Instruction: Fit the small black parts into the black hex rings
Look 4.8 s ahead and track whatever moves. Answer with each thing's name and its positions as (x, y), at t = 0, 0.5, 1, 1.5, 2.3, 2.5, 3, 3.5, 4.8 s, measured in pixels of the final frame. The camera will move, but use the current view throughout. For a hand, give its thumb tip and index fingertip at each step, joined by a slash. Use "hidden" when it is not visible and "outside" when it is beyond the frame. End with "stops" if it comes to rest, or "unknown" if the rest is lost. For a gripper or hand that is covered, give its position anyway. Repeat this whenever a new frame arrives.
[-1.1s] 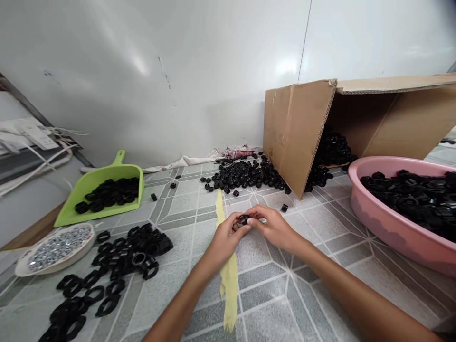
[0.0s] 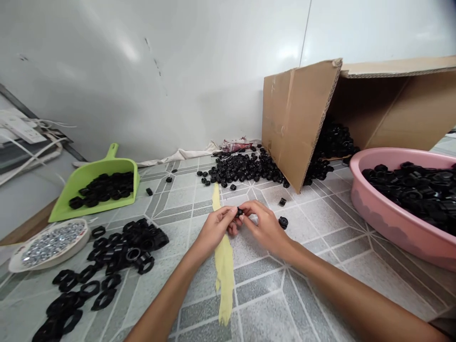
left hand: (240, 208)/(245, 217) (238, 208)/(245, 212) (240, 210)/(244, 207) (239, 209)/(243, 207) (240, 209)/(244, 208) (240, 209)/(247, 214) (244, 212)/(248, 213) (244, 217)/(244, 207) (245, 222)/(252, 221)
right hand: (244, 216)/(239, 214) (246, 207)/(245, 218) (243, 210)/(243, 219) (243, 209)/(243, 208) (241, 215)/(243, 214) (244, 210)/(246, 220) (245, 213)/(246, 222) (245, 209)/(245, 213) unknown

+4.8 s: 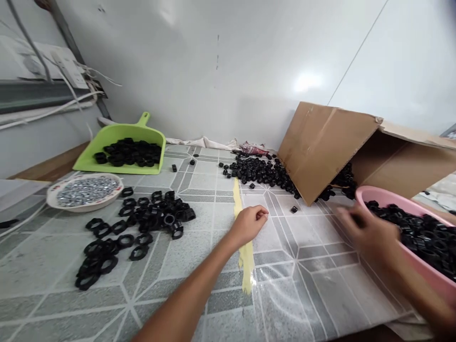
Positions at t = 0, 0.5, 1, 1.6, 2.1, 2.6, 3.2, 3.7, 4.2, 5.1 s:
black hex ring: hidden (180, 230) (181, 222) (245, 189) (250, 199) (245, 195) (253, 199) stops
small black plastic part: hidden hidden hidden hidden (255, 185) (260, 187) (263, 198) stops
left hand: (267, 216)/(271, 216) (268, 217)/(271, 218) (269, 216)/(270, 219) (259, 202)/(261, 200) (258, 198)/(255, 194) (249, 186)/(248, 197) (263, 203)/(255, 195) (264, 202)/(258, 197) (261, 200)/(258, 198) (258, 192)/(255, 206)

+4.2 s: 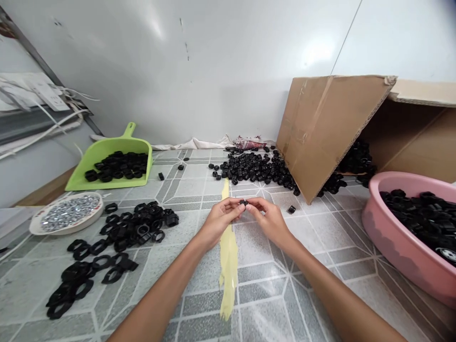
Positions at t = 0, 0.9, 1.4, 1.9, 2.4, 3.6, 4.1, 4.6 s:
black hex ring: (242, 202) (241, 204) (246, 206) (244, 204) (245, 204) stops
left hand: (246, 206)/(244, 202) (241, 196)/(241, 211) (251, 212)/(247, 196) (246, 201)/(248, 205) (245, 203)/(247, 209) (254, 212)/(254, 207) (251, 206)/(252, 202) (251, 207)/(256, 204)
right hand: (249, 205)/(244, 203) (248, 209)/(240, 202) (251, 199)/(254, 217) (246, 205)/(245, 200) (246, 204)/(248, 210) (252, 200)/(255, 218) stops

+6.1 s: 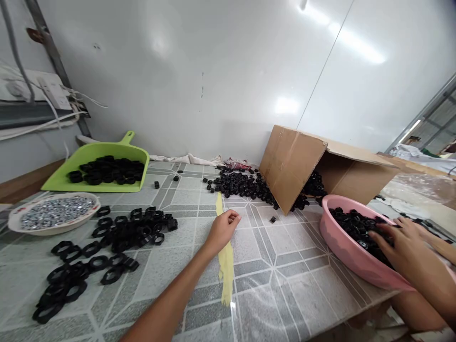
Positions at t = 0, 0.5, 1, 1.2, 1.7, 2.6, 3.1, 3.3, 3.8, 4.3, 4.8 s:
black hex ring: (172, 224) (176, 225) (230, 207) (260, 228) (246, 225) (235, 212) (231, 211) (230, 211) (235, 216) stops
small black plastic part: (273, 219) (273, 219) (273, 219) (273, 219) (278, 225) (237, 212) (232, 210) (231, 211) (235, 216) stops
left hand: (243, 216)/(243, 220) (239, 212)/(239, 209) (245, 224)/(246, 216) (252, 233)/(253, 216) (250, 227)/(247, 227) (243, 211)/(238, 213) (241, 209)/(235, 209) (237, 209)/(233, 212) (241, 209)/(239, 215) stops
right hand: (388, 224)/(380, 230) (174, 235)/(173, 223) (224, 210)/(227, 207) (259, 223)/(263, 221) (267, 221)/(267, 220) (242, 209)/(238, 206) (238, 210)/(235, 207) (237, 212)/(234, 207) (242, 209)/(237, 218) (241, 213)/(237, 212) (242, 207)/(241, 219)

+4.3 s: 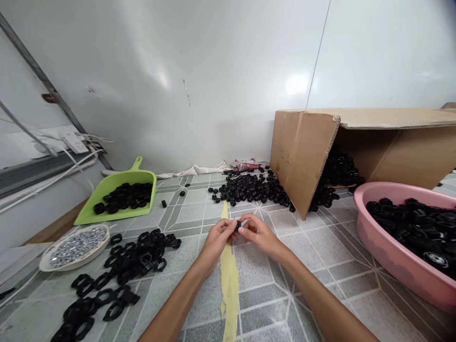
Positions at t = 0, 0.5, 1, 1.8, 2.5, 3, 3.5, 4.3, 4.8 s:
black hex ring: (238, 225) (239, 227) (238, 226) (240, 230) (340, 237) hidden hidden hidden hidden
small black plastic part: (239, 225) (240, 227) (239, 226) (282, 230) (340, 236) hidden hidden hidden hidden
black hex ring: hidden hidden hidden hidden hidden hidden (214, 216) (236, 223) (227, 226)
left hand: (238, 220)/(239, 228) (238, 220)/(241, 227) (238, 220)/(241, 227) (243, 230)/(243, 218) (252, 235)/(250, 235) (251, 235)/(253, 242) unknown
right hand: (239, 228)/(239, 225) (242, 220)/(244, 233) (240, 221)/(242, 232) (240, 220)/(243, 227) (308, 249)/(309, 229) (260, 224)/(262, 217) (208, 222)/(211, 217) (233, 202)/(237, 223) (227, 212)/(233, 210)

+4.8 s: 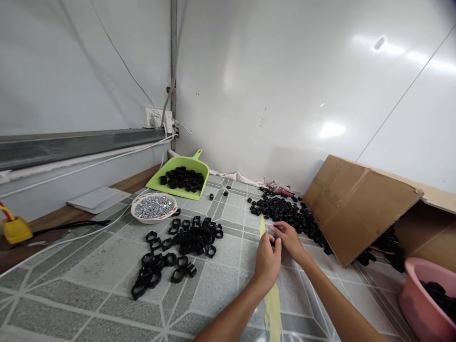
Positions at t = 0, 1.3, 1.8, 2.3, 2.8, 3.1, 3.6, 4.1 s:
black hex ring: (273, 241) (294, 252) stops
small black plastic part: (276, 229) (298, 251) stops
left hand: (279, 241)/(277, 244) (297, 250)/(293, 249) (298, 248)/(295, 253) (301, 255)/(297, 249) stops
right hand: (271, 228)/(274, 229) (299, 257)/(296, 250) (299, 259)/(296, 253) (302, 251)/(299, 268) (304, 248)/(298, 262) (302, 249)/(297, 262) (303, 248)/(296, 259) (307, 247)/(297, 258)

